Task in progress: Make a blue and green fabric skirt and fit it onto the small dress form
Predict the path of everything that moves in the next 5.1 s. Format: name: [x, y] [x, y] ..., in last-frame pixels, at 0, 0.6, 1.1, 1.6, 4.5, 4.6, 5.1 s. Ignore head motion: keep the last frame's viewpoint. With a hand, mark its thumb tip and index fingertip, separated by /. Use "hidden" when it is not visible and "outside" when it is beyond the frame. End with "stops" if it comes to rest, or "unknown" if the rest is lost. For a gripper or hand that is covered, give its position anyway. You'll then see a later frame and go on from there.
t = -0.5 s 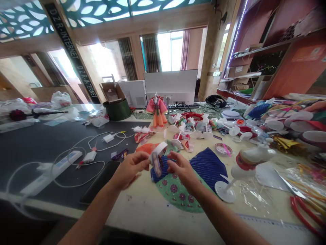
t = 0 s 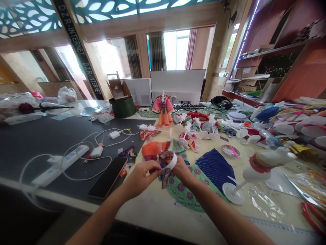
white tape roll: [169, 161] [145, 147] [156, 157] [177, 178] [198, 226] [196, 224] [204, 237]
red and yellow scissors: [309, 203] [309, 203] [309, 203] [309, 203] outside outside outside
dark patterned ribbon scrap: [165, 176] [150, 177] stops
left hand: [161, 170]/[162, 171] [142, 157]/[143, 156] [152, 167]/[153, 167] [180, 189]/[184, 181] [213, 223]/[206, 230] [212, 221]/[203, 228] [219, 229]/[213, 239]
right hand: [163, 158]/[166, 164] [155, 179]/[152, 173] [166, 155]/[163, 154] [182, 194]/[180, 195] outside outside outside

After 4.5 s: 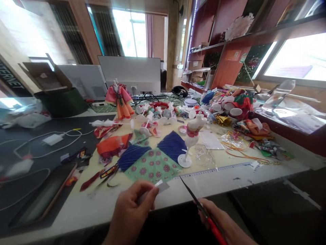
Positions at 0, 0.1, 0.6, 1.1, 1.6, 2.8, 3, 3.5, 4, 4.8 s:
white tape roll: [147, 195] [146, 194] [150, 201] [154, 200] [154, 200] [160, 203] [159, 202] [159, 203] [152, 198] [154, 198]
red and yellow scissors: [203, 211] [200, 214] [194, 224] [194, 221] [195, 217] [195, 215] [194, 214] [196, 215] [200, 210] [195, 211]
left hand: [158, 187]/[155, 196] [157, 186]/[153, 195] [162, 189]/[159, 199] [165, 191]/[162, 200] [165, 191]/[163, 199] [169, 195]/[169, 202] [170, 195]/[169, 202] [170, 196]/[169, 203] [163, 190]/[162, 196] [165, 190]/[164, 194]
right hand: outside/[200, 202] outside/[193, 205] outside/[184, 212] outside/[184, 214] outside/[186, 210] outside/[185, 212] outside/[186, 212] outside/[187, 210] outside/[194, 202] outside/[190, 206]

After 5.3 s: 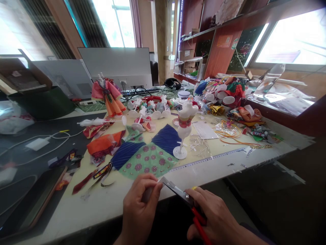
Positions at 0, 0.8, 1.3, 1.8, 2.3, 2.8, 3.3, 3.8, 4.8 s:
white tape roll: [148, 194] [149, 194] [149, 194] [150, 193] [146, 191] [68, 199] [64, 201] stops
red and yellow scissors: [190, 201] [190, 200] [189, 200] [190, 198] [201, 186] [196, 188] [192, 187] [192, 191] [189, 195]
small piece of white tape: hidden hidden hidden hidden [179, 160] [177, 172] [168, 182] [165, 190] [159, 182]
left hand: [159, 184]/[158, 188] [160, 185]/[160, 189] [160, 184]/[160, 189] [159, 185]/[160, 186] [156, 182]/[157, 183] [77, 200]/[57, 183] [103, 199]/[101, 187] [160, 188]/[163, 187] [156, 185]/[157, 187]
right hand: [183, 232]/[186, 196] [183, 228]/[186, 194] [183, 226]/[185, 195] [187, 214]/[187, 193] [199, 197]/[199, 178] [198, 201]/[195, 182] [196, 195]/[191, 181] [195, 199]/[189, 186] [195, 201]/[187, 190]

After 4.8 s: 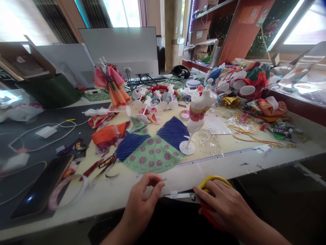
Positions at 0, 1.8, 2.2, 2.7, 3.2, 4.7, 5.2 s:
red and yellow scissors: [198, 197] [251, 142] outside stops
small piece of white tape: [165, 180] [172, 144] [186, 127] [190, 128] [184, 82] hidden hidden
left hand: [161, 183]/[162, 184] [185, 159]/[173, 145] [197, 148]/[180, 130] [197, 148]/[184, 130] [198, 115]/[186, 82] [205, 111]/[199, 78] [204, 109]/[198, 77]
right hand: [202, 201]/[194, 189] [249, 142]/[249, 141] [221, 151]/[215, 147] [218, 151]/[219, 156] [232, 109]/[228, 112] [219, 105]/[212, 104] [221, 104]/[213, 103]

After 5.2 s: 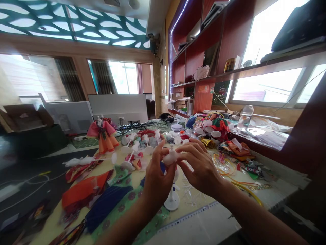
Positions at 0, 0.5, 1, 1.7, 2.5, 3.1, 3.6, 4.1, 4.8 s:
small piece of white tape: hidden hidden hidden hidden hidden hidden [139, 176] [138, 164] [151, 158]
left hand: [174, 162]/[164, 141] [174, 162]/[164, 141] [174, 162]/[163, 141] [166, 161]/[158, 143] [155, 172]/[158, 170] [165, 184]/[169, 184] [167, 186]/[169, 186] [162, 170]/[156, 152] [172, 165]/[171, 153]
right hand: [182, 160]/[176, 160] [180, 160]/[179, 156] [182, 156]/[178, 153] [180, 157]/[177, 151] [178, 167]/[173, 165] [175, 181]/[170, 183] [173, 180]/[171, 180] unknown

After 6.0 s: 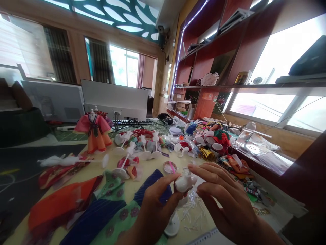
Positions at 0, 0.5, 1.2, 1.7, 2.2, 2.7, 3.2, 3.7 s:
left hand: [179, 191]/[181, 176] [180, 191]/[180, 176] [177, 190]/[168, 169] [178, 189]/[169, 168] stops
right hand: [203, 191]/[196, 189] [204, 193]/[199, 193] [204, 191]/[201, 194] [200, 192]/[197, 200] [197, 189]/[190, 190] [195, 189]/[188, 189] [194, 186]/[189, 188] [193, 186]/[190, 189]

